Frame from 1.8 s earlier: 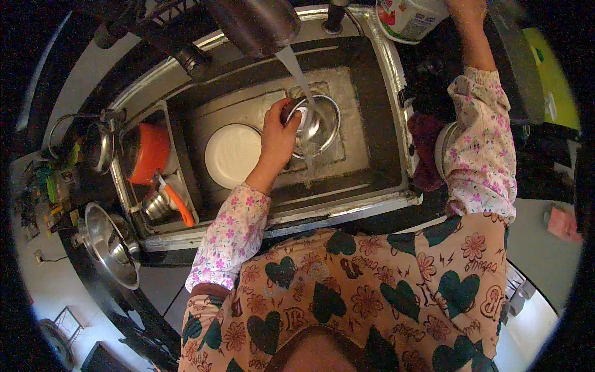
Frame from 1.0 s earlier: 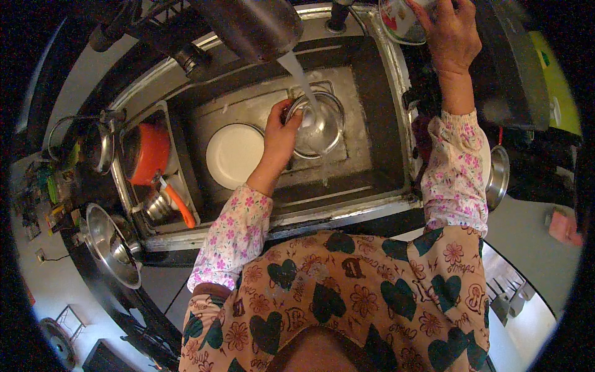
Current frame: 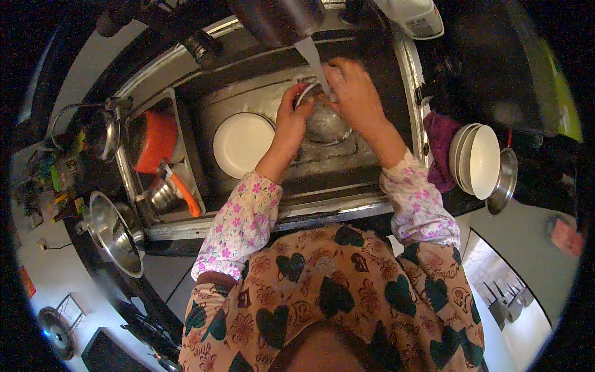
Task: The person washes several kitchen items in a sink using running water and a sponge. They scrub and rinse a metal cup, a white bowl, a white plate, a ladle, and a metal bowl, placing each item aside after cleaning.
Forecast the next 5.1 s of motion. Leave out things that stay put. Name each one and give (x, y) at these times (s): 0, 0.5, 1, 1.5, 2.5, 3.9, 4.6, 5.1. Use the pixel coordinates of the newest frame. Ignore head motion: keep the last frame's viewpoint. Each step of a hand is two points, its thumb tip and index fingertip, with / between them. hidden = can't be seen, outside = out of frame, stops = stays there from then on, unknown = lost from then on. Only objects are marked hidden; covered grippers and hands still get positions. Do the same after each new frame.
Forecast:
small steel bowl: (324, 117) (306, 103) (325, 93) (333, 86) (334, 100) (314, 80) (320, 94) (314, 85)
grey dish sponge: hidden (312, 101) (316, 115) (369, 149) (328, 103) (308, 144) (310, 191) (311, 216)
left hand: (311, 99)/(304, 87) (292, 90)/(285, 83) (304, 89)/(298, 80) (321, 102)/(329, 96) (327, 119)/(330, 125) (318, 105)/(320, 114) (300, 103)/(298, 105) (321, 101)/(331, 101)
right hand: (333, 82)/(336, 62) (317, 107)/(318, 87) (316, 107)/(318, 100) (370, 133)/(374, 125) (337, 72)/(342, 64) (319, 94)/(335, 86) (355, 107)/(347, 110) (334, 103)/(345, 68)

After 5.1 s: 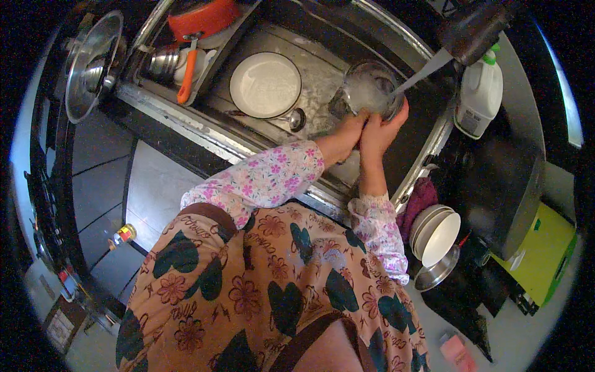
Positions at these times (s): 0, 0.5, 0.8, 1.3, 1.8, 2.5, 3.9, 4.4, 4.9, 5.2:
small steel bowl: (371, 91) (386, 109) (386, 104) (370, 96) (373, 108) (373, 111) (246, 40) (155, 56) (160, 56) (160, 56)
white deep plate with dark rim: (265, 85) (265, 85) (265, 85) (265, 85) (265, 85) (265, 85) (265, 85) (265, 85) (280, 88) (274, 90)
left hand: (362, 106)/(366, 112) (363, 109)/(360, 82) (359, 99)/(376, 75) (358, 88)/(363, 91) (376, 90)/(371, 88) (362, 86)/(365, 86) (151, 116)/(152, 112) (121, 142)/(122, 139) (130, 133)/(132, 130) (147, 143)/(149, 139)
right hand: (376, 114)/(405, 101) (365, 112)/(364, 107) (378, 108)/(389, 96) (370, 113)/(389, 89) (358, 119)/(383, 84) (397, 120)/(391, 110) (283, 44)/(282, 36) (177, 50)/(176, 49) (308, 100)/(320, 98) (300, 103)/(307, 102)

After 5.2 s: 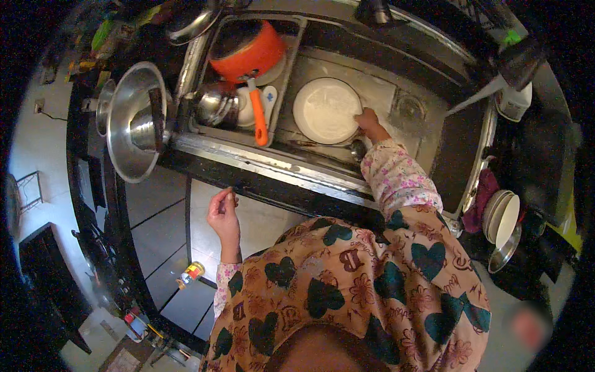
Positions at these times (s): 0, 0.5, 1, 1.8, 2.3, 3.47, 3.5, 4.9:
white deep plate with dark rim: (327, 111) (376, 116) (387, 117) (414, 105) (435, 118) (423, 117) (426, 123) (418, 109)
grey dish sponge: hidden (396, 158) (396, 158) (393, 157) (391, 156) (437, 95) (443, 92) hidden
left hand: (231, 192)/(231, 188) (347, 131)/(349, 126) (371, 135)/(373, 131) (410, 144)/(413, 131) (431, 128)/(425, 118) (414, 131)/(412, 118) (418, 135)/(416, 121) (402, 125)/(396, 110)
right hand: (357, 118)/(361, 115) (399, 134)/(396, 131) (416, 128)/(419, 128) (434, 111)/(439, 111) (393, 161)/(391, 155) (425, 116)/(430, 95) (431, 105)/(434, 87) (454, 116)/(438, 108)

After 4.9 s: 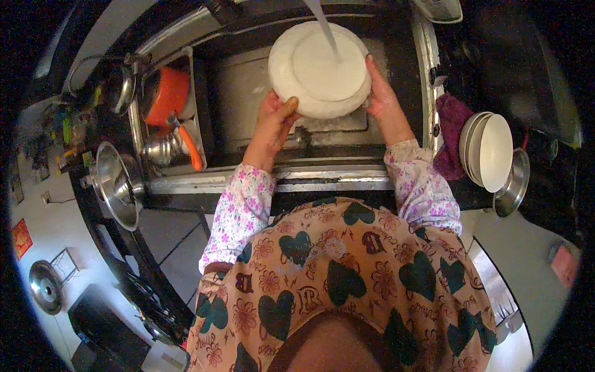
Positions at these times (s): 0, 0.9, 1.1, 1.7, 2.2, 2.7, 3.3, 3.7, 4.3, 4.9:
white deep plate with dark rim: (321, 69) (331, 78) (308, 70) (317, 84) (310, 65) (310, 93) (305, 62) (320, 71) (325, 58) (335, 64)
grey dish sponge: hidden (319, 53) (339, 77) (298, 102) (328, 98) (324, 110) (319, 124) (328, 93) (345, 34) (297, 41)
left hand: (296, 97)/(292, 84) (282, 68)/(295, 65) (269, 68)/(279, 64) (278, 77)/(289, 75) (284, 68)/(273, 54) (295, 74)/(291, 56) (263, 68)/(254, 66) (283, 75)/(280, 73) (332, 85)/(322, 62) (330, 94)/(322, 77)
right hand: (368, 55)/(352, 55) (328, 73)/(315, 60) (335, 92)/(329, 85) (304, 101)/(301, 94) (339, 81)/(340, 79) (313, 63)/(306, 51) (329, 105)/(326, 108) (355, 85)/(354, 80) (336, 46)/(344, 45) (302, 68)/(297, 53)

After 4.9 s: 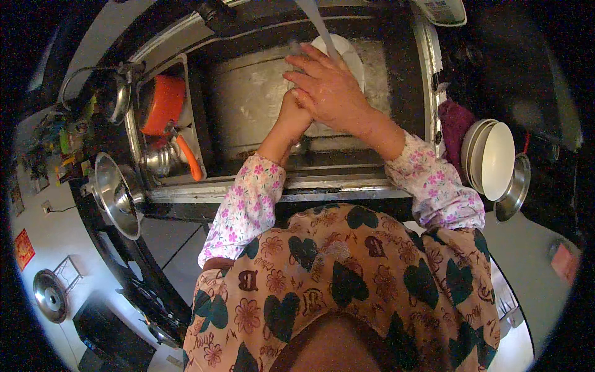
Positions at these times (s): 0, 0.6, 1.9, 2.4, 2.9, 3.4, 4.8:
white deep plate with dark rim: (337, 71) (323, 82) (308, 72) (333, 84) (339, 93) (333, 81) (345, 100)
grey dish sponge: (297, 50) (316, 65) (334, 60) (317, 70) (355, 76) (381, 82) hidden
left hand: (332, 103)/(324, 84) (305, 92)/(304, 80) (289, 85)/(292, 73) (314, 102)/(314, 83) (326, 128)/(327, 109) (283, 85)/(280, 70) (313, 75)/(311, 75)
right hand: (303, 77)/(298, 61) (317, 91)/(312, 65) (342, 74)/(342, 50) (322, 69)/(313, 42) (328, 46)/(321, 41) (364, 84)/(359, 81) (338, 65)/(339, 57)

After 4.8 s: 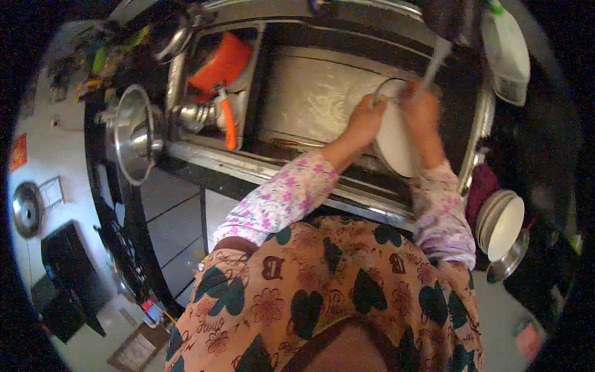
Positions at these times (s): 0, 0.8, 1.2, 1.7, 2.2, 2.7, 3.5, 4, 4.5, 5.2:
white deep plate with dark rim: (398, 128) (400, 94) (389, 91) (408, 93) (416, 102) (420, 97) (403, 73) (420, 79) (397, 79) (187, 59)
left hand: (381, 96)/(376, 94) (403, 94)/(410, 78) (386, 135)/(391, 108) (227, 160)/(223, 153) (211, 163)/(208, 157) (219, 164)/(215, 156) (215, 161)/(210, 155) stops
right hand: (402, 95)/(405, 88) (434, 123)/(424, 121) (406, 85)/(407, 79) (419, 94)/(423, 81) (438, 105)/(442, 93) (435, 104)/(440, 90) (430, 101)/(429, 79) (432, 70)/(436, 62) (405, 61)/(411, 54) (190, 35)/(196, 31)

